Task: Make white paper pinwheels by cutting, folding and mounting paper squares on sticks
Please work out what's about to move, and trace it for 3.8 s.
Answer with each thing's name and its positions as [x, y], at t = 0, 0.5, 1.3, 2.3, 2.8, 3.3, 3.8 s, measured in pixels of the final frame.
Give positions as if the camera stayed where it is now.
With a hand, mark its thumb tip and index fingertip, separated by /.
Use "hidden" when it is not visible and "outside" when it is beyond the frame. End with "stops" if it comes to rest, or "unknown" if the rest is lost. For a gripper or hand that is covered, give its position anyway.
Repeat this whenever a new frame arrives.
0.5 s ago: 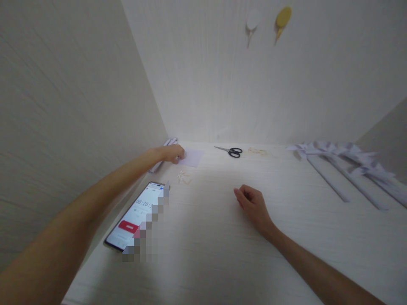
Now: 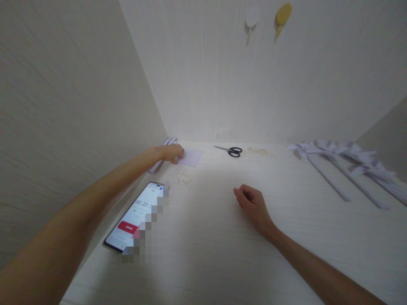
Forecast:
white paper square: [191, 158] [191, 156] [192, 154] [242, 184] [245, 204] [249, 218] [246, 208]
right hand: [235, 189]/[242, 202] [235, 189]/[242, 201] [235, 189]/[243, 201] [268, 178]/[261, 184] [260, 198]/[263, 200] [269, 203]/[261, 191] [264, 207]/[260, 198]

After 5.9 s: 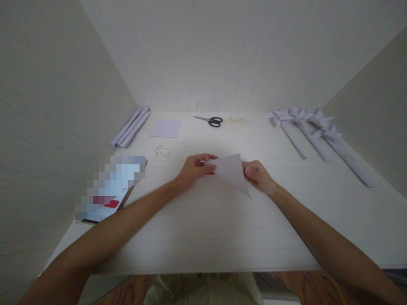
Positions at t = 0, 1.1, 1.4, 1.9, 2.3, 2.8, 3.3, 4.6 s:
white paper square: [230, 170] [216, 172] [216, 175] [220, 186] [225, 193] [229, 196] [230, 198] [229, 201]
left hand: [217, 167]/[213, 167] [214, 159]/[225, 158] [222, 166]/[220, 165] [232, 181]/[226, 174] [240, 195]/[235, 180] [239, 196]/[239, 196] [241, 201]/[238, 203] [237, 197]/[236, 203]

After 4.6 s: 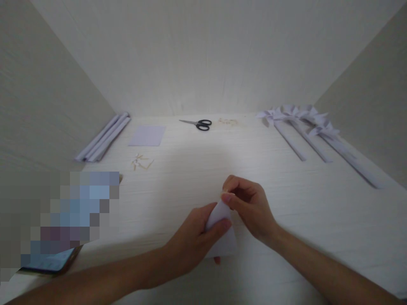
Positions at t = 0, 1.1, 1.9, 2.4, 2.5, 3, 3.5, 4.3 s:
white paper square: [222, 229] [221, 224] [221, 223] [222, 226] [222, 226] [218, 193] [204, 182] [201, 179]
left hand: [232, 221]/[231, 227] [231, 217]/[229, 222] [230, 214]/[228, 219] [230, 214]/[227, 222] [230, 215]/[226, 223] [212, 190]/[209, 187] [187, 167]/[193, 167] [182, 165]/[189, 160]
right hand: [221, 195]/[228, 201] [222, 191]/[225, 201] [221, 191]/[219, 197] [224, 188]/[226, 198] [221, 190]/[226, 198] [235, 176]/[244, 182] [229, 182]/[240, 186] [230, 182]/[238, 188]

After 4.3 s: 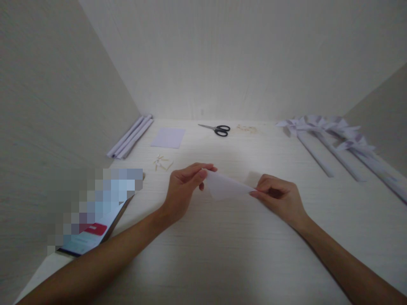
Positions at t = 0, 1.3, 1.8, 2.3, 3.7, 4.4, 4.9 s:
white paper square: [223, 186] [221, 187] [223, 190] [229, 188] [246, 201] [247, 205] [250, 210]
left hand: [207, 171]/[214, 167] [205, 165]/[210, 171] [207, 164]/[209, 173] [209, 165]/[213, 171] [229, 199]/[224, 210] [231, 204]/[225, 216] [235, 207]/[224, 215]
right hand: [251, 192]/[259, 199] [247, 197]/[260, 205] [250, 199]/[266, 206] [257, 185]/[266, 194] [259, 175]/[250, 181] [260, 175]/[254, 186] [260, 176]/[257, 188]

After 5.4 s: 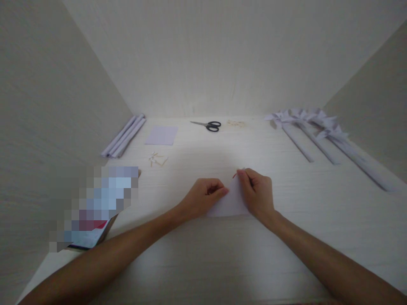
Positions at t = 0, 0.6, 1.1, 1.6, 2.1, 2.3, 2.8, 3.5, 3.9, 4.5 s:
white paper square: [230, 201] [229, 199] [232, 194] [231, 193] [231, 192] [234, 191] [233, 200] [226, 216] [244, 187] [247, 180]
left hand: [229, 189]/[223, 198] [226, 184]/[222, 196] [223, 185]/[222, 194] [223, 184]/[223, 191] [224, 186]/[222, 193] [225, 187]/[222, 193] [226, 192]/[222, 199] [230, 190]/[220, 202] [225, 191]/[218, 203] [215, 173]/[218, 174]
right hand: [240, 170]/[237, 184] [238, 171]/[245, 190] [242, 167]/[243, 184] [225, 179]/[228, 186] [237, 170]/[240, 173] [244, 166]/[248, 167] [242, 165]/[246, 181] [228, 176]/[237, 190] [251, 159]/[255, 172] [261, 152]/[258, 166]

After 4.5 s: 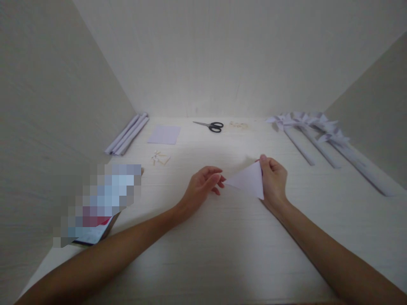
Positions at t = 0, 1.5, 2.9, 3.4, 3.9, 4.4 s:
white paper square: [249, 181] [211, 187] [223, 210] [226, 211] [221, 202] [218, 193]
left hand: [219, 173]/[222, 175] [199, 160]/[193, 177] [223, 177]/[214, 193] [188, 155]/[199, 170] [220, 176]/[208, 191] [211, 166]/[203, 180]
right hand: [264, 154]/[261, 167] [231, 183]/[243, 201] [225, 199]/[239, 211] [227, 199]/[240, 211] [226, 194]/[241, 206] [247, 167]/[256, 185]

